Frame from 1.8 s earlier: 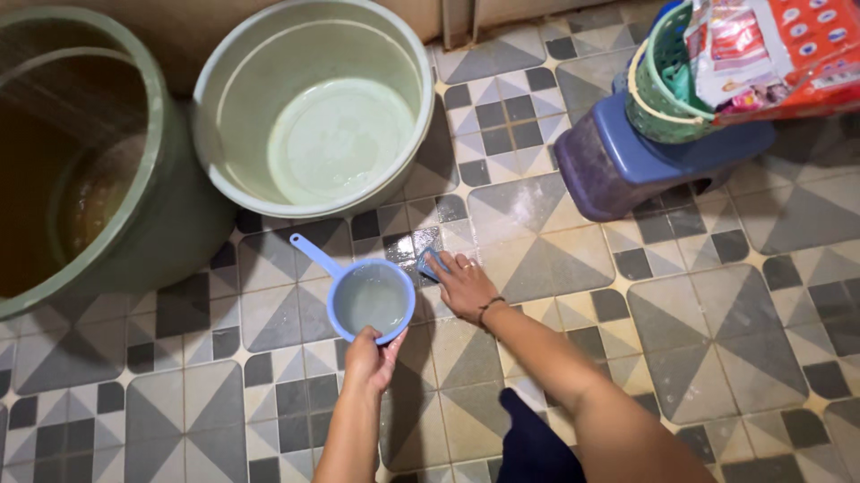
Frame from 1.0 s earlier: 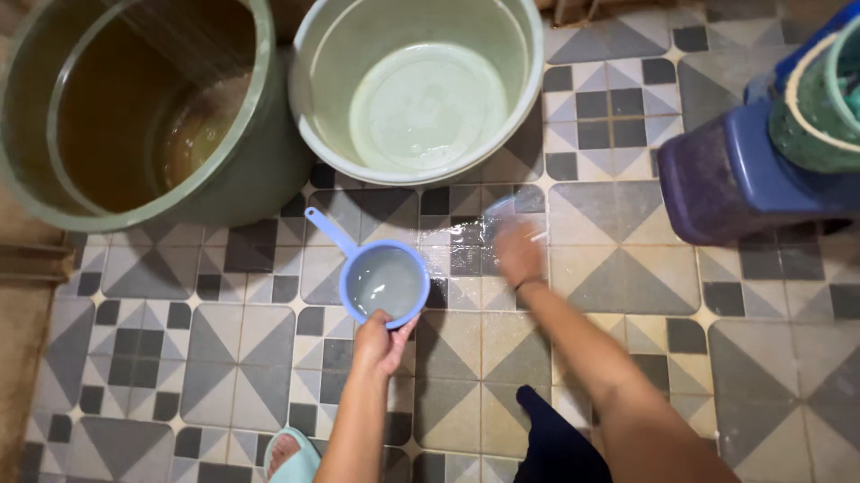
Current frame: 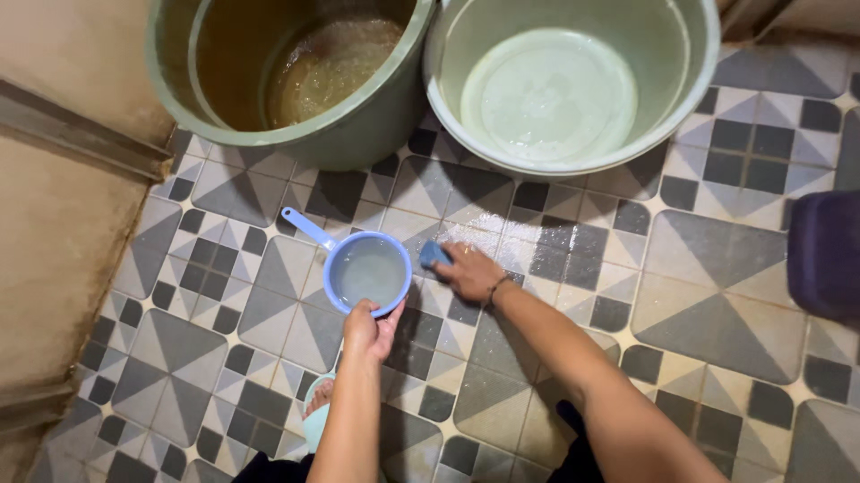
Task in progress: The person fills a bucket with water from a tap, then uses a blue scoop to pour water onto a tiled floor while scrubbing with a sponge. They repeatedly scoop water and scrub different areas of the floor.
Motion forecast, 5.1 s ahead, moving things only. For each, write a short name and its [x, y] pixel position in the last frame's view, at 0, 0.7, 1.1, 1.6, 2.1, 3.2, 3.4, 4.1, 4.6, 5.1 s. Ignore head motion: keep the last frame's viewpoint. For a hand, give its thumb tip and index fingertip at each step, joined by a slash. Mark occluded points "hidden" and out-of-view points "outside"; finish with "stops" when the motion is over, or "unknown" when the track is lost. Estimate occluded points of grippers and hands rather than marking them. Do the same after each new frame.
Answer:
blue plastic water scoop: [365, 271] [480, 272] [592, 275] [677, 294] [658, 288] [702, 248] [724, 235] [818, 302] outside outside
blue scrub brush: [435, 256] [703, 230] [792, 297] outside outside outside [849, 191] [859, 284] outside outside
blue and purple plastic stool: [826, 258] [826, 258] [826, 258] [826, 258] outside outside stops
left hand: [376, 303]/[380, 285] [476, 307]/[484, 302] [576, 309]/[582, 303] [651, 326]/[659, 321] [640, 318]/[644, 313] [692, 278]/[687, 276] [708, 267]/[690, 243] [795, 331]/[720, 278] outside/[805, 342] outside
right hand: [458, 268]/[444, 255] [660, 237]/[671, 231] [754, 303]/[771, 299] [814, 381]/[847, 368] outside outside [855, 209]/outside outside outside outside

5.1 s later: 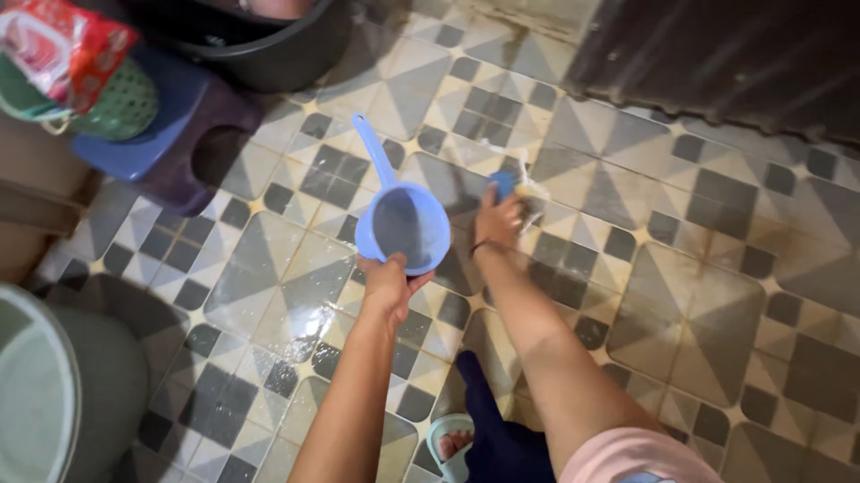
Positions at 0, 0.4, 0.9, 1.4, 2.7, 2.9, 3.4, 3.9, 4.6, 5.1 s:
blue plastic water scoop: [404, 225] [456, 229] [446, 239] [300, 305] [200, 354] [179, 339] [207, 281] [217, 249] [217, 203] [300, 165]
blue scrub brush: [503, 186] [554, 219] [452, 245] [344, 272] [272, 269] [260, 269] [287, 257] [331, 146] [270, 140] hidden
left hand: [403, 258]/[374, 247] [449, 259]/[423, 244] [442, 271]/[408, 254] [313, 334]/[270, 358] [209, 379]/[182, 408] [189, 365]/[161, 401] [229, 309]/[208, 336] [245, 259]/[223, 309] [248, 209]/[227, 262] [324, 178]/[295, 222]
right hand: [477, 203]/[497, 193] [530, 242]/[540, 215] [466, 245]/[472, 227] [362, 267]/[370, 256] [267, 311]/[275, 298] [270, 280]/[264, 276] [301, 269]/[287, 261] [343, 151]/[326, 144] [264, 157]/[277, 151] [337, 144]/[338, 141]

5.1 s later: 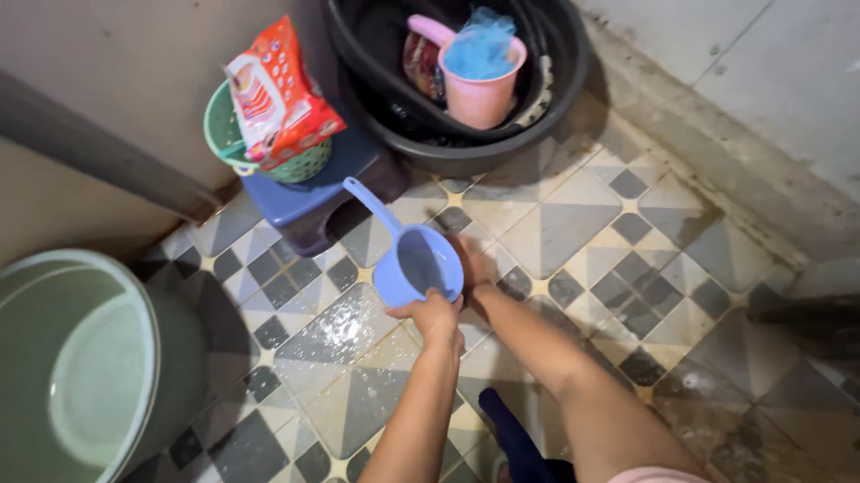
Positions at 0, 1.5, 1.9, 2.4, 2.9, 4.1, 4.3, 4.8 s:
blue plastic water scoop: [418, 264] [447, 220] [500, 189] [545, 162] [445, 235] [373, 273] stops
blue scrub brush: hidden [533, 151] [563, 164] [587, 184] [561, 170] [435, 232] stops
left hand: [435, 290]/[388, 314] [465, 252]/[412, 260] [512, 226]/[450, 207] [538, 203]/[495, 163] [456, 268]/[408, 259] [381, 302]/[347, 312] [381, 302]/[346, 311] [386, 307]/[357, 313]
right hand: [456, 239]/[458, 231] [539, 153]/[553, 146] [557, 181]/[563, 158] [588, 194]/[602, 196] [562, 171]/[577, 185] [452, 191]/[467, 171] [464, 189]/[474, 167] [455, 210]/[462, 197]

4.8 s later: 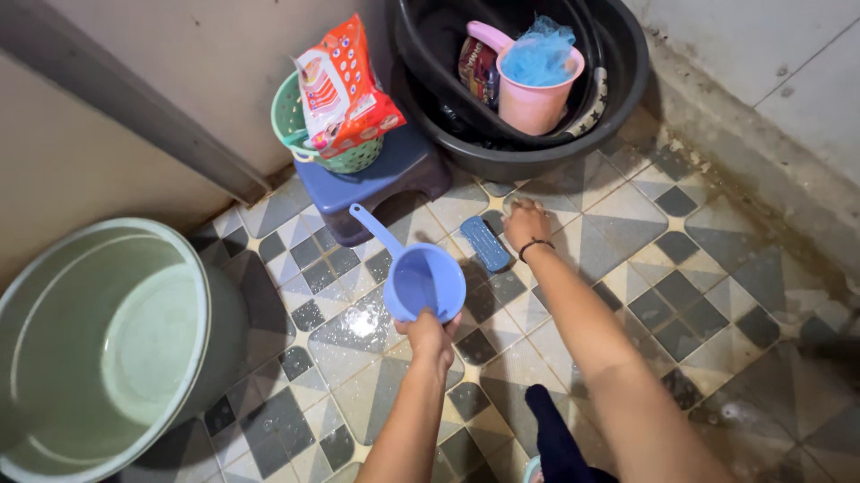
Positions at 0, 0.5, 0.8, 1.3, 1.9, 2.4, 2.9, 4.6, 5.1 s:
blue plastic water scoop: [423, 280] [406, 295] [385, 302] [361, 313] [375, 264] [352, 316] [336, 337] outside outside
blue scrub brush: [485, 244] [469, 250] [467, 244] [483, 253] [483, 232] [483, 215] [400, 251] outside outside
left hand: [430, 309]/[399, 312] [414, 323]/[387, 330] [393, 330]/[370, 338] [370, 339]/[352, 346] [384, 290]/[370, 295] [364, 337]/[354, 337] [353, 371]/[304, 379] outside outside
right hand: [504, 221]/[512, 209] [474, 250]/[472, 246] [471, 243]/[465, 241] [420, 281]/[418, 272] [411, 159]/[418, 145] [469, 236]/[476, 203] [399, 281]/[389, 257] outside outside

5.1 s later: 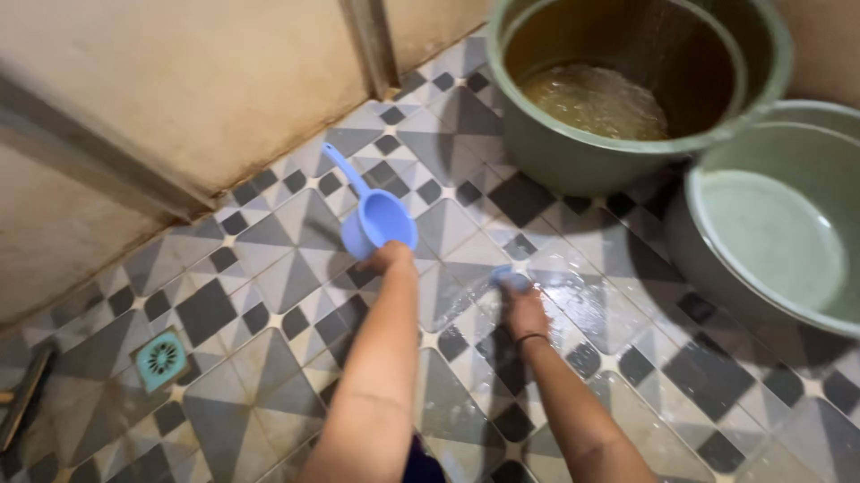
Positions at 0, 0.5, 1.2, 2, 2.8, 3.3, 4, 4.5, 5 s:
blue plastic water scoop: [378, 223] [379, 228] [379, 204] [436, 194] [408, 184] [349, 189] [347, 186] [348, 182] [368, 182]
blue scrub brush: [512, 280] [492, 233] [446, 239] [550, 231] [468, 224] [455, 191] [423, 215] [480, 186] [490, 241]
left hand: [389, 242]/[358, 267] [392, 245]/[385, 260] [398, 230]/[399, 223] [451, 219]/[465, 220] [425, 209]/[439, 207] [371, 212]/[382, 208] [369, 209]/[379, 204] [369, 207]/[382, 204] [390, 208]/[401, 205]
right hand: [509, 297]/[519, 285] [481, 234]/[495, 249] [460, 240]/[464, 234] [549, 249]/[556, 222] [478, 232]/[473, 215] [453, 210]/[454, 204] [432, 230]/[421, 211] [471, 205]/[476, 190] [512, 251]/[511, 235]

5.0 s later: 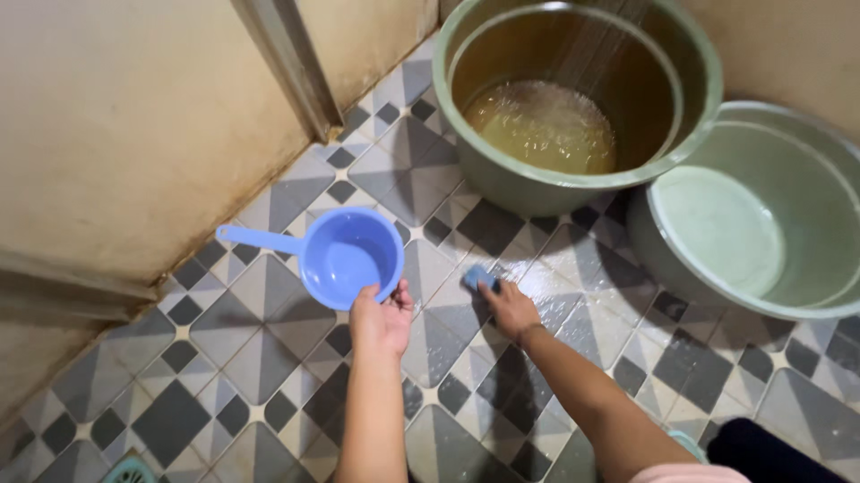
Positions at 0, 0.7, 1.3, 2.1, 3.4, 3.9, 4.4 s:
blue plastic water scoop: [347, 258] [490, 178] [533, 111] [517, 104] [848, 297] outside outside
blue scrub brush: [478, 280] [558, 264] [575, 276] [653, 316] [753, 390] outside outside
left hand: [377, 283]/[388, 274] [504, 217]/[497, 201] [523, 130]/[518, 135] [517, 118]/[502, 85] [794, 294]/[798, 292] outside outside
right hand: [503, 288]/[499, 271] [553, 258]/[552, 250] [563, 266]/[562, 268] [656, 305]/[647, 309] [768, 375]/[745, 384] [832, 481]/outside outside

